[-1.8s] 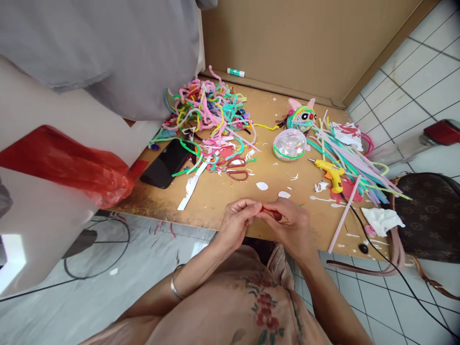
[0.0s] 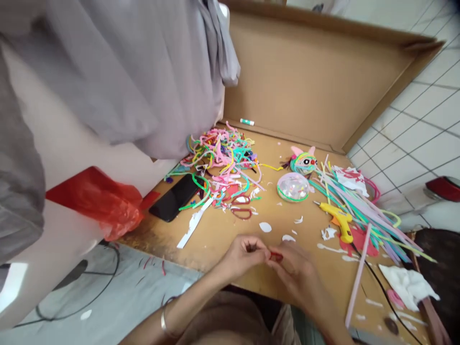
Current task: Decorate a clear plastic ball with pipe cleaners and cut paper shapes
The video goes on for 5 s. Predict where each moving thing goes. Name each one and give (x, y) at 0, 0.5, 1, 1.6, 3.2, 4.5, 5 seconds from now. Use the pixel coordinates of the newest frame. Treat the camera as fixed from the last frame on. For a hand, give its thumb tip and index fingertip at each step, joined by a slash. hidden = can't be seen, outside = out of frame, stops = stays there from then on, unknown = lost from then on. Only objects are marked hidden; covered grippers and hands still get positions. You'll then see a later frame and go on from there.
red pipe cleaner: (275, 256) (275, 254) (275, 260) (279, 267) (263, 206) hidden hidden
crumpled white tissue: (408, 286) (408, 286) (408, 286) (408, 286) (402, 281) (325, 278) (328, 271)
left hand: (276, 252)/(266, 261) (272, 255)/(262, 262) (269, 254)/(263, 263) (272, 265)/(265, 270) (247, 231)/(240, 231) unknown
right hand: (272, 256)/(269, 256) (276, 257)/(269, 255) (262, 261)/(261, 253) (266, 266)/(261, 260) (422, 295)/(420, 288) (344, 293)/(346, 287) (347, 288)/(354, 272)

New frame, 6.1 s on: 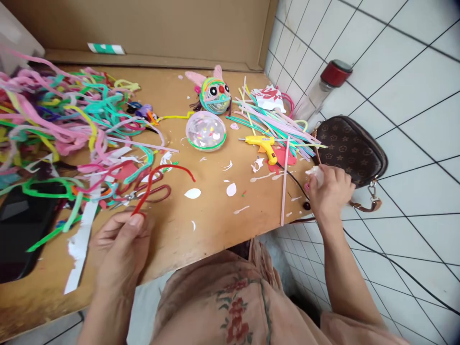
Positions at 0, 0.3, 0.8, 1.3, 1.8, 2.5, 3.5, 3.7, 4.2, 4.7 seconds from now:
red pipe cleaner: (156, 171) (164, 172) (163, 212) (167, 216) (178, 219) (186, 217) (199, 220) (201, 223) (185, 210) (175, 213)
left hand: (149, 218)/(139, 219) (152, 218)/(148, 221) (166, 220)/(170, 223) (148, 223)/(160, 222) (156, 227)/(169, 230) (172, 233)/(176, 233) (181, 228)/(192, 220) (189, 235)/(195, 230) (148, 223)/(156, 227) (142, 206)/(150, 212)
right hand: (311, 176)/(317, 170) (292, 205)/(294, 222) (189, 218)/(148, 208) (162, 227)/(152, 216) (164, 229)/(162, 226) (187, 222)/(173, 207) (186, 230)/(184, 225) (187, 232)/(181, 234) (211, 182)/(197, 200) (195, 219)/(201, 224)

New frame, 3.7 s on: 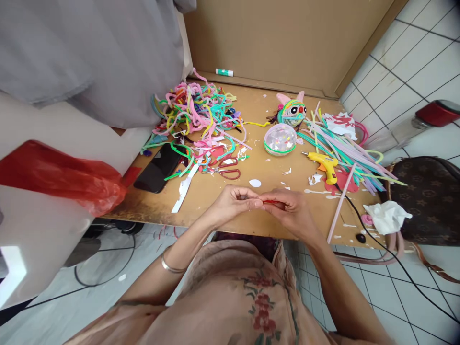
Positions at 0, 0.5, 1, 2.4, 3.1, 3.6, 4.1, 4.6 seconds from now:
red pipe cleaner: (271, 202) (262, 188) (253, 189) (254, 197) (259, 188) (264, 186) (271, 193) (264, 187)
left hand: (266, 205)/(262, 207) (245, 186)/(238, 193) (239, 175)/(234, 183) (244, 174)/(241, 181) (256, 181)/(250, 188) (258, 181)/(253, 186) (265, 193)/(261, 197) (257, 187)/(254, 189)
right hand: (259, 204)/(254, 204) (290, 175)/(267, 186) (269, 197)/(265, 205) (266, 219)/(263, 220) (256, 189)/(252, 186) (260, 187)/(257, 187) (262, 195)/(259, 193) (265, 188)/(261, 191)

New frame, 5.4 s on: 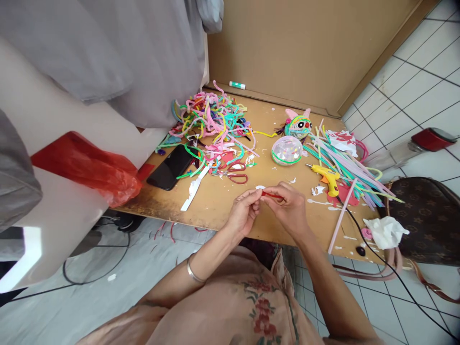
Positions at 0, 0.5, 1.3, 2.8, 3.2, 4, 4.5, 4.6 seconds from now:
red pipe cleaner: (270, 195) (274, 201) (260, 204) (267, 183) (262, 163) (268, 163) stops
red-handled scissors: (234, 174) (234, 174) (235, 177) (270, 197) (262, 178) (263, 183) stops
left hand: (264, 191)/(259, 197) (268, 199)/(264, 207) (257, 204)/(254, 212) (260, 183)/(256, 188) (265, 162)/(259, 166) (270, 160)/(265, 167) (266, 157)/(261, 162) (266, 157)/(260, 162)
right hand: (262, 195)/(261, 193) (261, 202)/(261, 203) (235, 178)/(227, 175) (257, 193)/(258, 201) (265, 186)/(263, 179) (273, 159)/(269, 164) (266, 163)/(262, 161) (261, 165)/(262, 162)

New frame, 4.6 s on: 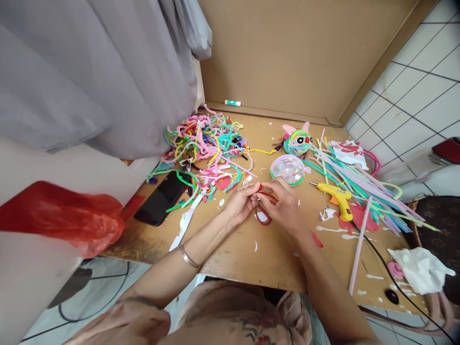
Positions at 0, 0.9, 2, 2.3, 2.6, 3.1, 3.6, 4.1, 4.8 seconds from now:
red pipe cleaner: (263, 191) (266, 187) (267, 194) (267, 193) (267, 191) (268, 193) (267, 192) (244, 171) (264, 191)
red-handled scissors: (262, 213) (262, 213) (262, 213) (262, 213) (262, 213) (262, 213) (262, 213) (260, 204) (278, 198)
left hand: (263, 184)/(257, 188) (266, 183)/(261, 193) (267, 193)/(265, 197) (268, 192)/(264, 197) (269, 190)/(263, 196) (270, 190)/(265, 196) (270, 189)/(267, 196) (248, 168)/(242, 174) (265, 183)/(260, 187)
right hand: (258, 193)/(259, 189) (267, 190)/(265, 189) (270, 191)/(267, 195) (272, 191)/(269, 198) (271, 189)/(267, 195) (271, 180)/(273, 198) (267, 188)/(271, 198) (263, 212)/(263, 203) (269, 202)/(271, 182)

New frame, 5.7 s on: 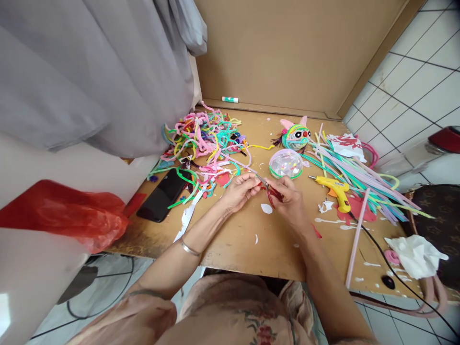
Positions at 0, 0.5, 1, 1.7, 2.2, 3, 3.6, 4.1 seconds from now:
red pipe cleaner: (260, 183) (250, 170) (254, 173) (258, 177) (259, 179) (258, 176) (261, 180) (261, 180)
red-handled scissors: (270, 190) (263, 193) (258, 203) stops
yellow hot glue gun: (336, 190) (336, 190) (336, 190) (331, 186) (385, 167) (316, 167) (302, 172) (301, 174)
left hand: (262, 181)/(257, 183) (252, 169)/(249, 170) (256, 173)/(251, 174) (262, 178)/(256, 179) (263, 179)/(256, 181) (261, 177)/(256, 180) (262, 180)/(259, 184) (263, 180)/(260, 185)
right hand: (271, 193)/(262, 180) (266, 198)/(265, 197) (262, 203)/(259, 203) (327, 192)/(339, 192) (387, 158)/(374, 168) (308, 174)/(318, 174) (297, 178)/(306, 181) (296, 180)/(305, 182)

